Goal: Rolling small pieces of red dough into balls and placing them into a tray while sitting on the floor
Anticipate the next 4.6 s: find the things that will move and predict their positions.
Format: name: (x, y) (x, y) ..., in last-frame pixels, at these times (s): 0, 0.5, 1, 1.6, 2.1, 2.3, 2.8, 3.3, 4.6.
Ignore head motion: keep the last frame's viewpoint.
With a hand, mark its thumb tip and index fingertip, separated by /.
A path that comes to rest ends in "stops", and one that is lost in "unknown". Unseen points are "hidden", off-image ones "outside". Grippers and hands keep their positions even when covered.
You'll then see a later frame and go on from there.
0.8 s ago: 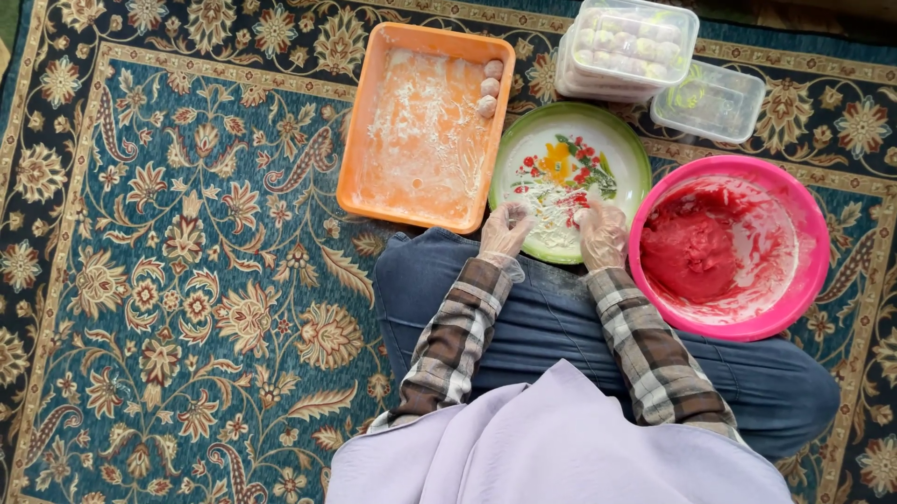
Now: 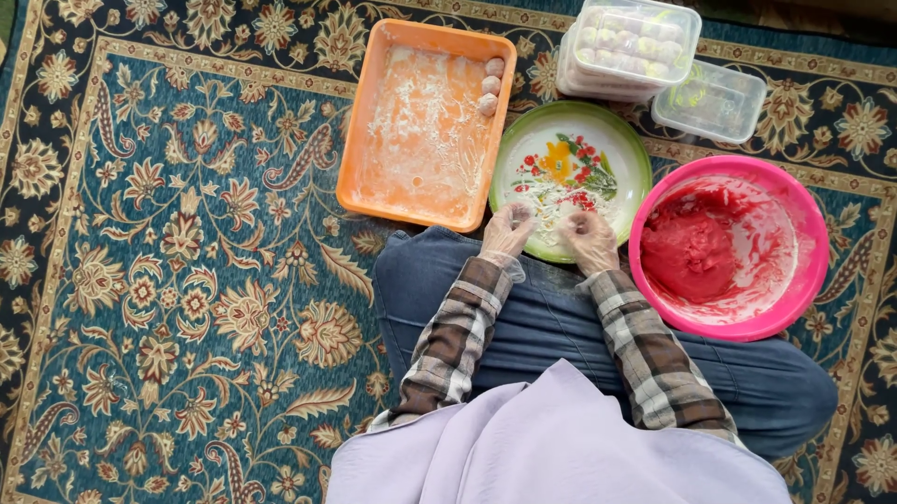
flour-coated dough ball: (516, 218) (513, 206) (468, 129) (485, 112) stops
left hand: (540, 218)/(531, 212) (535, 210)/(523, 199) (486, 123)/(481, 120) (500, 105)/(496, 100) (503, 104)/(500, 105) (498, 112)/(494, 112) (512, 192)/(507, 192) (560, 232)/(552, 229) (560, 228)/(552, 225)
right hand: (559, 226)/(565, 217) (568, 229)/(573, 215) (578, 226)/(589, 220) (580, 224)/(592, 219) (578, 222)/(590, 215) (579, 221)/(592, 213) (577, 231)/(584, 222) (698, 277)/(699, 270) (675, 273)/(684, 242)

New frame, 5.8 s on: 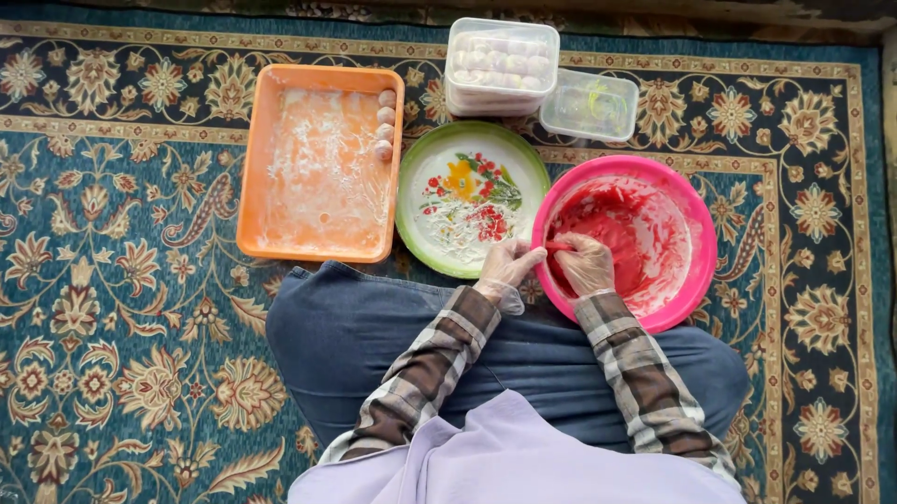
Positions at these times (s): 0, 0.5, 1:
right hand: (556, 247)/(555, 240) (553, 247)/(555, 245) (576, 245)/(582, 238)

